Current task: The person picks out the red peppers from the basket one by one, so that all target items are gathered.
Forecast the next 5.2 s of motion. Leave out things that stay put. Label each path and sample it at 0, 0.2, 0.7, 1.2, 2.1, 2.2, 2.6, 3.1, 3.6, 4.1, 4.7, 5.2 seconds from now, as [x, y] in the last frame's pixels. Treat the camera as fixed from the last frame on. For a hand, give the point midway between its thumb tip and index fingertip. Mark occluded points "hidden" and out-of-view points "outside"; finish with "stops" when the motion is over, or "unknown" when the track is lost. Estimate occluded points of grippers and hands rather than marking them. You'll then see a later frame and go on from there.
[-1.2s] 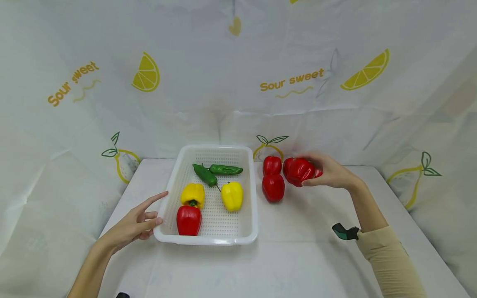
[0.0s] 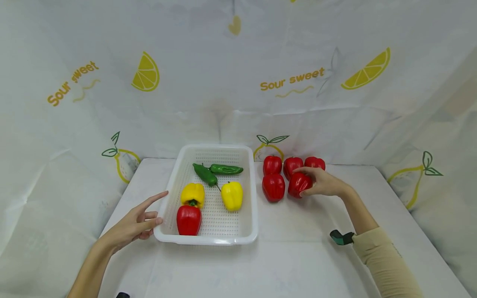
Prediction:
right hand: [304, 184] [303, 186] [301, 189] [301, 189] [302, 188] [302, 188] [302, 188] [302, 186] [299, 184] [295, 182] [286, 178] [275, 176]

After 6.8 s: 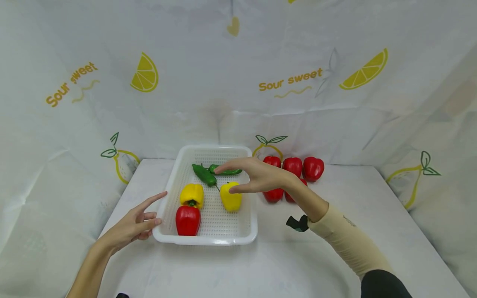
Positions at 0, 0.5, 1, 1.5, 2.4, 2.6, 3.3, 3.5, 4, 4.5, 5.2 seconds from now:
red bell pepper: [188, 221] [188, 221] [188, 221] [188, 221] [188, 221] [188, 221] [193, 220] [193, 220] [195, 220] [198, 220] [199, 211]
right hand: [228, 184] [209, 187] [195, 190] [182, 194] [184, 211] [185, 217] [193, 223] [193, 224] [195, 224] [198, 222] [199, 209]

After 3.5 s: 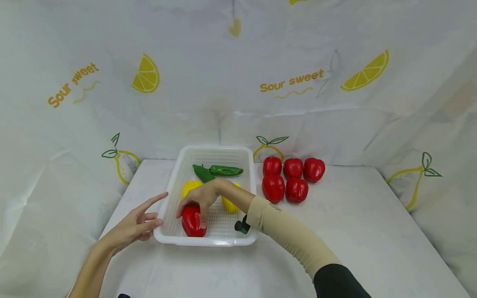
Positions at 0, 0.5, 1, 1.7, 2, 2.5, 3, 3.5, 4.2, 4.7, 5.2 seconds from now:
red bell pepper: [194, 221] [196, 221] [199, 221] [200, 211] [203, 205] [213, 193] [228, 181] [246, 171] [265, 164] [283, 161] [302, 166]
right hand: [194, 224] [196, 224] [199, 222] [200, 210] [202, 204] [214, 191] [232, 179] [251, 168] [271, 160] [287, 157] [307, 160]

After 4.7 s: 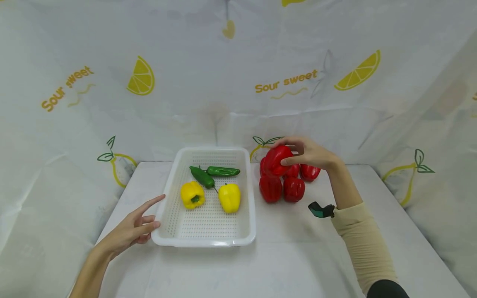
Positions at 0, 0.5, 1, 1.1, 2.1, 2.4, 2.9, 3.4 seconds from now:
red bell pepper: [279, 161] [298, 165] [313, 175] [314, 177] [319, 185] [318, 188] [316, 191] [315, 192]
right hand: [283, 156] [303, 160] [316, 169] [318, 170] [323, 179] [321, 181] [320, 185] [320, 185]

